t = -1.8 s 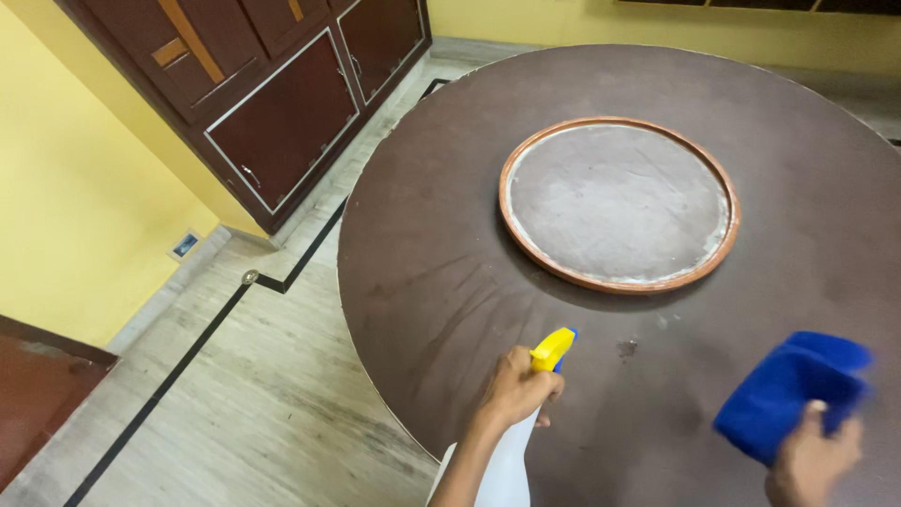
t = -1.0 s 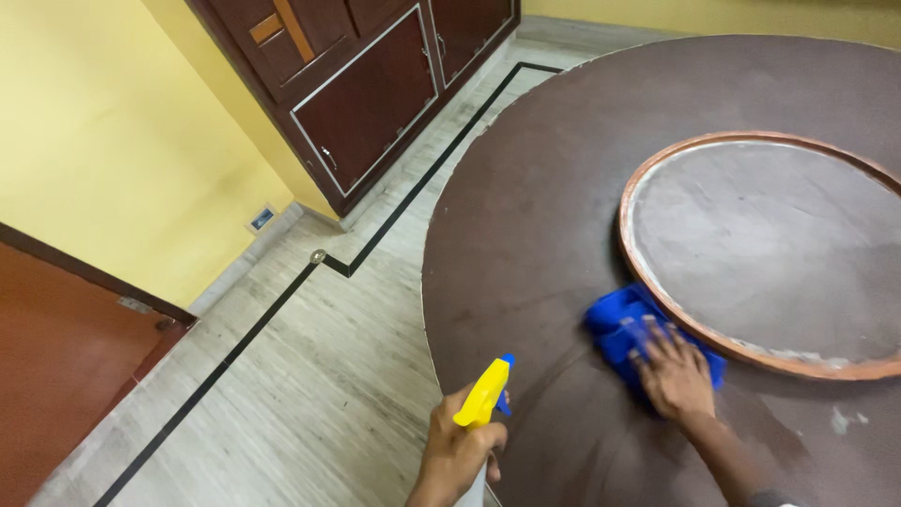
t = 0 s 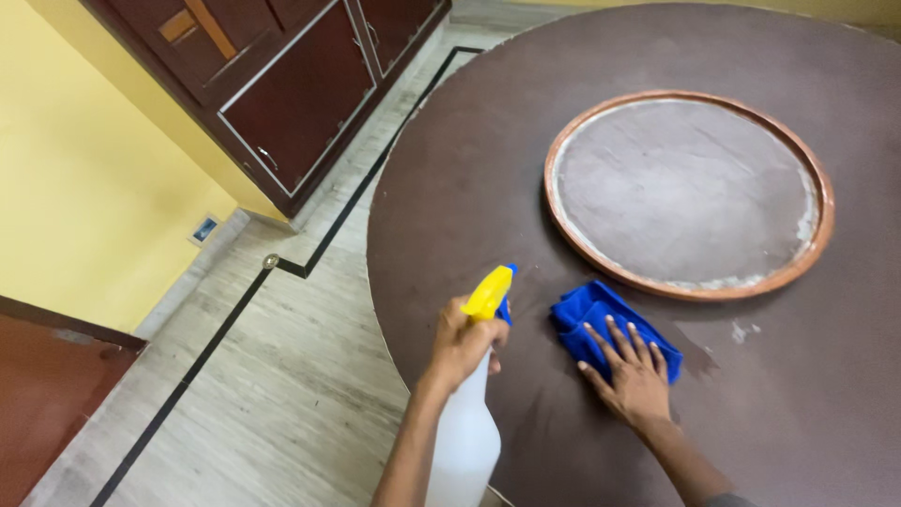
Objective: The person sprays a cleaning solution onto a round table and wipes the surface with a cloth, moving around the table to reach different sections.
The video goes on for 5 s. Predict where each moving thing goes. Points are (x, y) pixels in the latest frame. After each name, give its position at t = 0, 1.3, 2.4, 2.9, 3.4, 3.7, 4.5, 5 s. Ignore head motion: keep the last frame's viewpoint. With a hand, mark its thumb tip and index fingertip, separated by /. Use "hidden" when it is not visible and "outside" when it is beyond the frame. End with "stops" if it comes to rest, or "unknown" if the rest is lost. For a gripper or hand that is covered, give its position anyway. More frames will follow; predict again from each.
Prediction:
white spray bottle with yellow trigger head: (467, 394) (509, 472) (539, 394) (556, 441) (599, 499) outside (585, 361) (570, 243)
blue cleaning cloth: (610, 332) (569, 484) (634, 332) (643, 372) outside (690, 495) (690, 361) (739, 252)
left hand: (498, 333)/(498, 322) (552, 397)/(552, 389) (588, 329)/(584, 325) (607, 366)/(600, 362) (653, 413)/(643, 407) (675, 426)/(664, 423) (638, 300)/(633, 301) (615, 177)/(611, 180)
right hand: (582, 368)/(589, 324) outside/(532, 495) (615, 339)/(619, 309) (617, 403)/(609, 361) outside outside/(664, 484) (706, 368)/(707, 357) (760, 246)/(757, 255)

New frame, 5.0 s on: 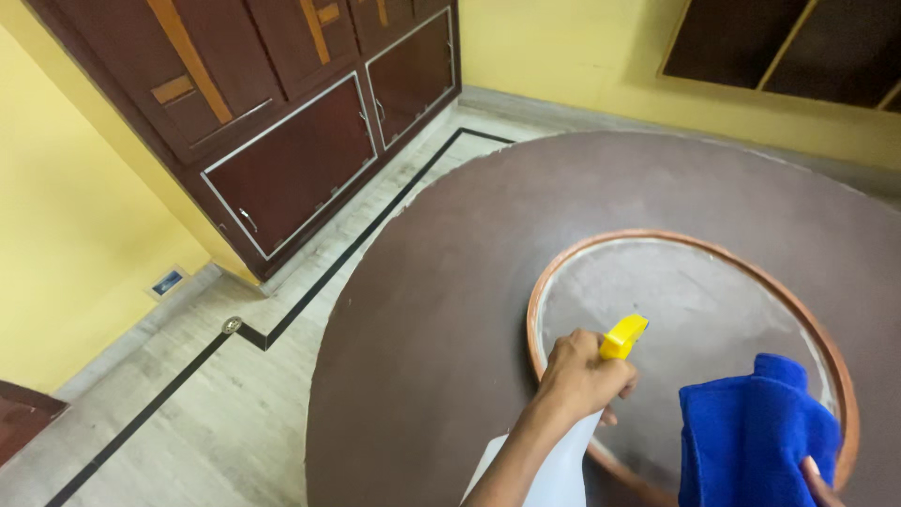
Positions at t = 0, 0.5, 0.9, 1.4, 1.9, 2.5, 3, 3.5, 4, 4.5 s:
white spray bottle with yellow trigger head: (566, 451) (555, 372) (576, 374) (552, 364) (550, 361) (550, 375) (552, 381) (559, 399) (557, 400) (541, 360)
blue cleaning cloth: (756, 439) (721, 357) (740, 358) (753, 331) (636, 283) (607, 276) (725, 285) stops
left hand: (626, 382)/(621, 378) (594, 296)/(590, 305) (615, 294)/(614, 308) (586, 285)/(582, 284) (578, 282)/(572, 276) (576, 278)/(566, 271) (576, 287)/(571, 290) (588, 318)/(584, 330) (589, 325)/(584, 324) (548, 315)/(553, 271)
right hand: (782, 442)/(777, 445) (747, 355)/(737, 356) (762, 353)/(752, 346) (740, 332)/(763, 329) (610, 294)/(611, 262) (593, 310)/(575, 276) (705, 301)/(711, 270) (707, 301)/(717, 275) (705, 302)/(715, 277) (700, 298)/(710, 273)

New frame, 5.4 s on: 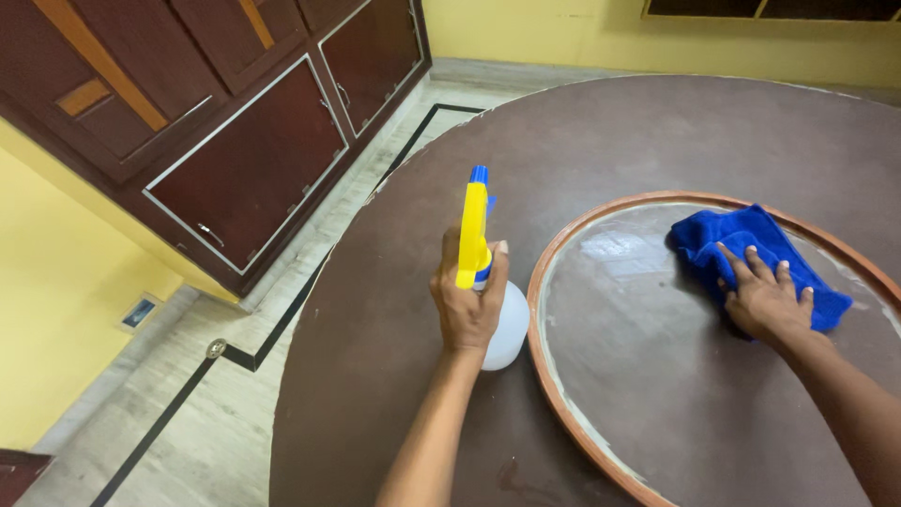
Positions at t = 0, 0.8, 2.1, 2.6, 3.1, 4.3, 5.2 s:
blue cleaning cloth: (753, 265) (749, 263) (652, 236) (617, 258) (710, 238) (794, 245) (615, 258)
left hand: (501, 246)/(480, 221) (658, 486)/(661, 414) outside/(679, 429) outside/(679, 430) outside/(676, 414) outside/(687, 416) outside/(678, 421)
right hand: (724, 291)/(722, 245) (714, 283)/(717, 242) (616, 267)/(613, 229) (596, 299)/(579, 255) (679, 264)/(678, 222) (746, 258)/(758, 224) (600, 299)/(581, 258)

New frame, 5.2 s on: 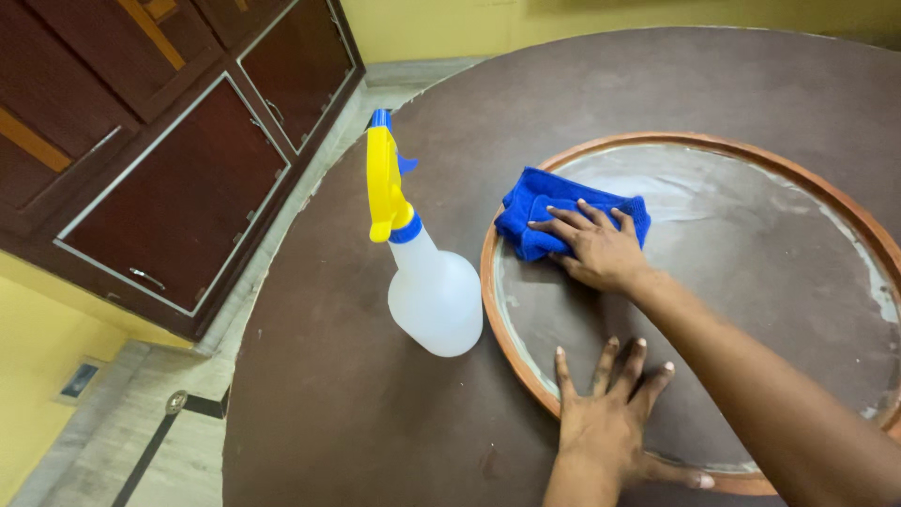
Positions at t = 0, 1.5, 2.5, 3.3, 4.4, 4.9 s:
white spray bottle with yellow trigger head: (424, 275) (424, 275) (424, 275) (424, 275) (424, 275) (370, 225)
blue cleaning cloth: (569, 217) (784, 224) (782, 210) (547, 235) (688, 194) (683, 194)
left hand: (700, 500)/(662, 363) (711, 492)/(650, 344) (733, 495)/(671, 345) (682, 468)/(649, 355) (549, 295)/(518, 283) (481, 227)/(388, 206)
right hand: (564, 261)/(536, 224) (757, 259)/(754, 214) (741, 244)/(748, 199) (531, 277)/(509, 235) (659, 224)/(652, 186) (658, 227)/(649, 184)

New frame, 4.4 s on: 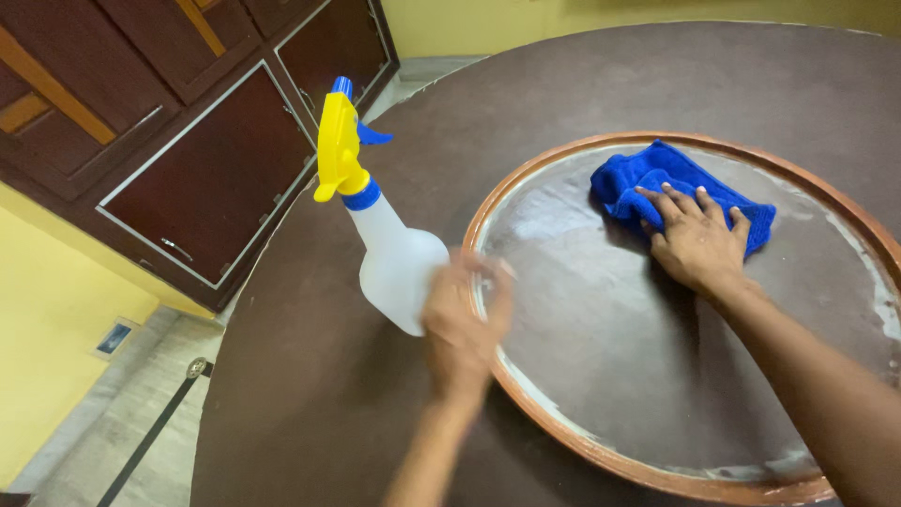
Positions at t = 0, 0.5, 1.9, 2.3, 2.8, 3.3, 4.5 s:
white spray bottle with yellow trigger head: (390, 246) (358, 204) (364, 241) (363, 224) (367, 253) (378, 278) (495, 463)
blue cleaning cloth: (679, 200) (674, 199) (656, 198) (663, 201) (658, 202) (720, 156) outside
left hand: (506, 279)/(483, 268) (467, 216)/(378, 188) (369, 201)/(366, 210) (376, 172)/(350, 179) (399, 204)/(386, 142) (386, 211)/(403, 163) (603, 406)/(581, 370)
right hand: (647, 228)/(644, 189) (646, 231)/(642, 187) (633, 235)/(627, 193) (638, 241)/(630, 195) (632, 238)/(627, 193) (741, 162)/(747, 167) outside

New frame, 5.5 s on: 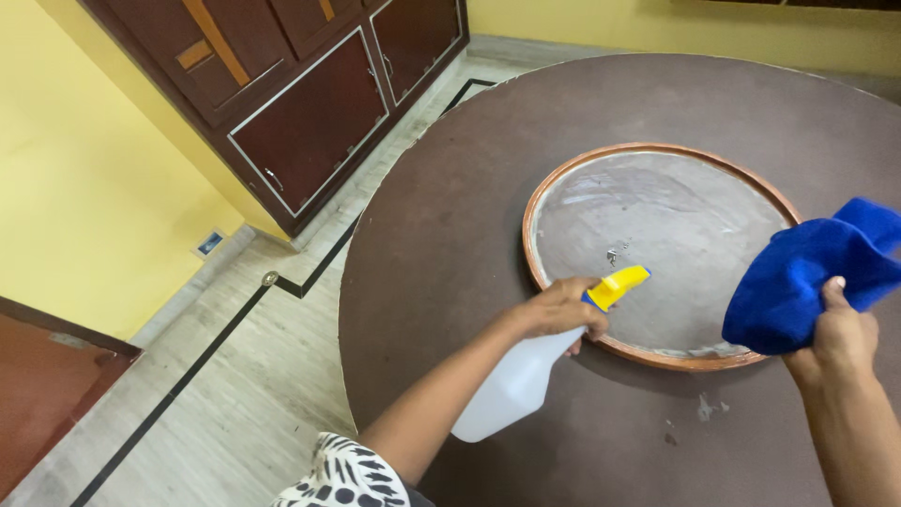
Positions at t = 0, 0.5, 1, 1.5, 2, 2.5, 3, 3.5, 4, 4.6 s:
white spray bottle with yellow trigger head: (532, 359) (558, 385) (513, 314) (454, 255) (446, 263) (447, 266) (439, 269) stops
blue cleaning cloth: (809, 277) (870, 287) (829, 271) (803, 280) (799, 286) (785, 286) (781, 292) (818, 327) (765, 278) (707, 296)
left hand: (598, 333)/(612, 304) (633, 358)/(633, 336) (551, 255)/(541, 201) (466, 202)/(458, 178) (449, 211)/(436, 191) (460, 235)/(435, 229) (561, 354)/(551, 302) (580, 381)/(579, 327) (609, 376)/(609, 323) (608, 367)/(609, 318)
right hand: (842, 284)/(832, 281) outside (848, 274)/(867, 261) (826, 279)/(835, 267) (820, 285)/(828, 274) (808, 288)/(816, 277) (805, 293)/(807, 284) (845, 327)/(848, 317) (762, 295)/(793, 282) (669, 315)/(688, 278)

